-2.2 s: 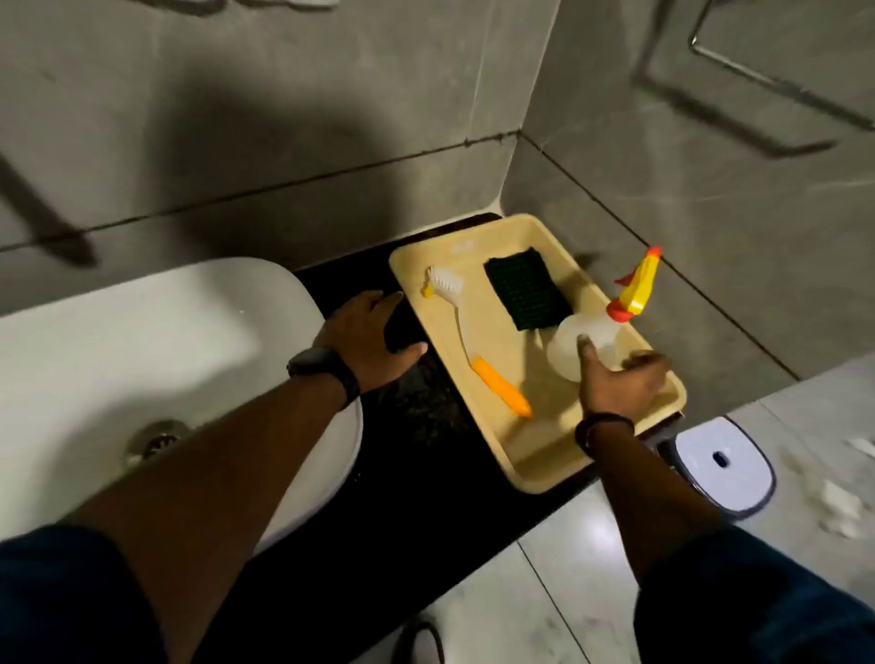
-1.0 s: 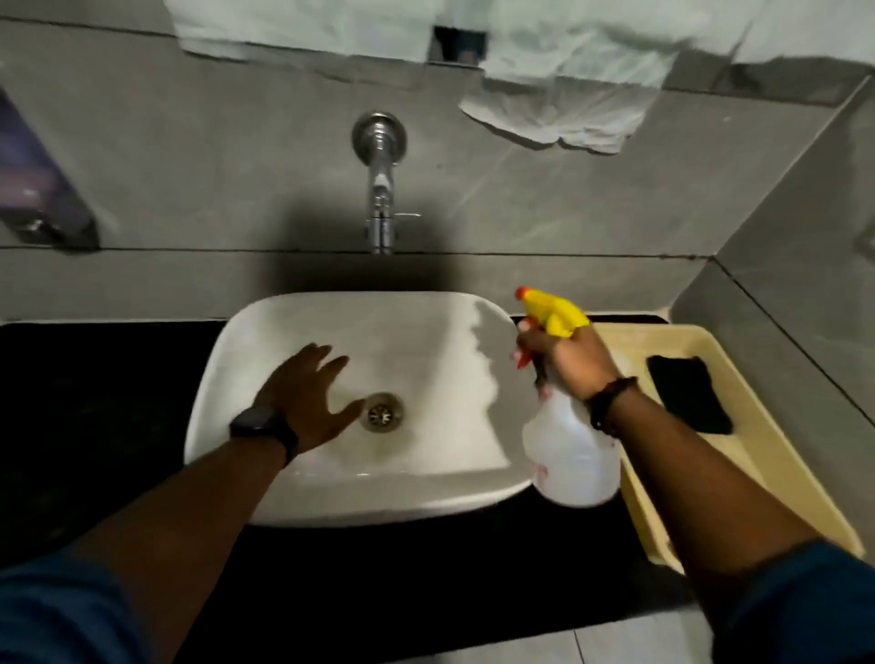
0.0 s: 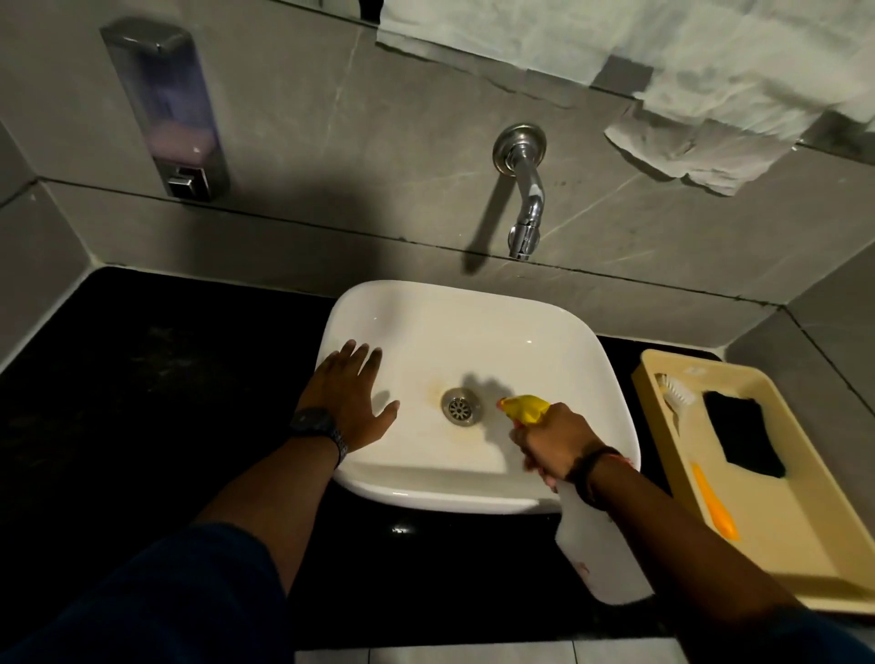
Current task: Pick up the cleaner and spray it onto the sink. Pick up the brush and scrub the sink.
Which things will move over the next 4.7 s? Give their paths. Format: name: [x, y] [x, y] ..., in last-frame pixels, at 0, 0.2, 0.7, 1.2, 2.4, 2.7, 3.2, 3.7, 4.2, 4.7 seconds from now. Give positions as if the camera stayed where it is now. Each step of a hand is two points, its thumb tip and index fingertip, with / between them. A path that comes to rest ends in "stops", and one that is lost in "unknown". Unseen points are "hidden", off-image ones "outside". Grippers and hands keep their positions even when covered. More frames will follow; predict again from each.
white spray bottle with yellow trigger head: [588, 520] [570, 503] [650, 459] [803, 483] [819, 499] stops
white scrub brush with orange handle: [690, 459] [690, 459] [690, 459] [690, 459] [701, 452] [756, 425] [503, 388] [493, 385] [529, 461] [466, 405]
left hand: [395, 400]/[376, 346] [394, 399]/[375, 346] [426, 408]/[406, 366] [665, 425]/[644, 382] [665, 422]/[664, 377] [666, 440]/[650, 378] [381, 378]/[350, 326] [369, 370]/[352, 326] stops
right hand: [519, 435]/[513, 438] [507, 423]/[503, 434] [631, 371]/[627, 369] [865, 430]/[867, 433] [704, 474]/[709, 473] [753, 414]/[741, 452] [507, 385]/[528, 413] [480, 394]/[501, 411] [536, 461]/[563, 474] [478, 405]/[505, 414]

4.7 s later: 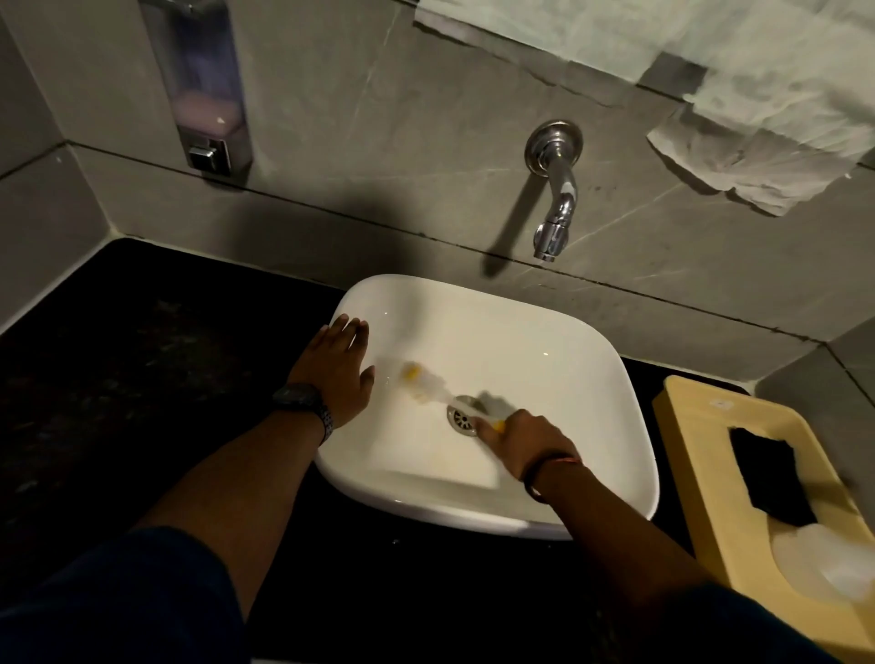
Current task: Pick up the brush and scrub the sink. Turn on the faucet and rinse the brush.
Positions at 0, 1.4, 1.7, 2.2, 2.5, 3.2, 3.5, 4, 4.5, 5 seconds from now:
white scrub brush with orange handle: [473, 412] [553, 465] [512, 413] [571, 439] [518, 433] [620, 333] [635, 334] [647, 328] [674, 332] [644, 328]
left hand: [371, 364]/[361, 318] [370, 365]/[360, 320] [370, 365]/[361, 319] [370, 365]/[361, 318] [372, 371]/[367, 324] [544, 220]/[567, 239] [541, 216]/[553, 223] [572, 232]/[558, 220] stops
right hand: [486, 413]/[514, 426] [547, 468]/[580, 490] [502, 415]/[532, 425] [560, 443]/[593, 459] [517, 436]/[549, 446] [614, 344]/[665, 378] [624, 341]/[675, 380] [636, 334]/[674, 364] [640, 330]/[685, 376] [623, 330]/[664, 372]

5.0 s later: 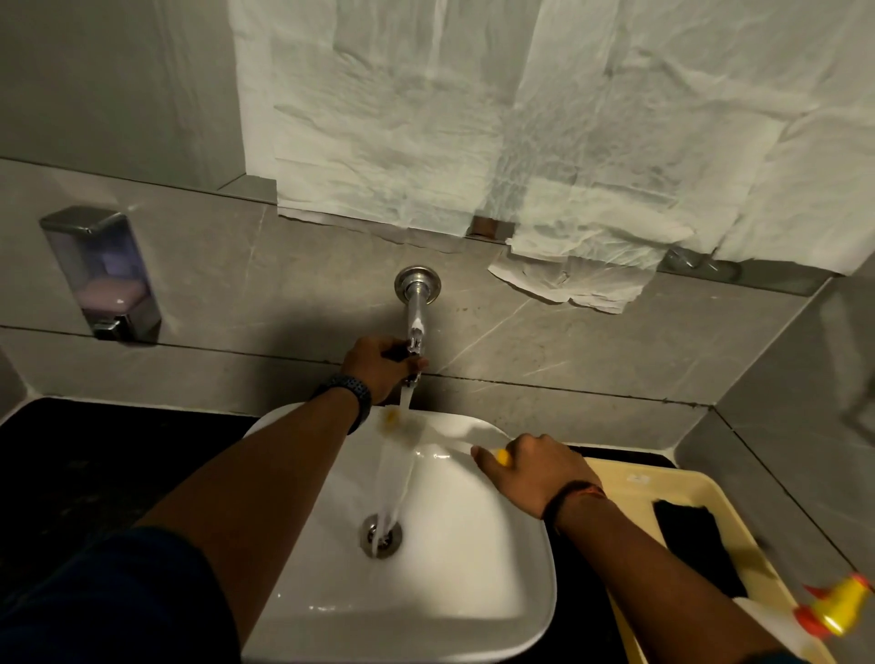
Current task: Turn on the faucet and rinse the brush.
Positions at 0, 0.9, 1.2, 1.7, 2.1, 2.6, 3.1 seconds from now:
white scrub brush with orange handle: [472, 449] [499, 439] [518, 439] [524, 454] [522, 457] [564, 445] [658, 576]
left hand: [424, 360]/[416, 348] [435, 361]/[401, 314] [425, 355]/[420, 302] [424, 353]/[420, 301] [424, 352]/[421, 301] [446, 372]/[433, 314] [582, 526]/[566, 476]
right hand: [473, 445]/[516, 479] [502, 439]/[537, 481] [526, 452]/[562, 482] [536, 457]/[580, 486] [531, 460]/[577, 484] [583, 461]/[612, 501] [660, 593]/[672, 607]

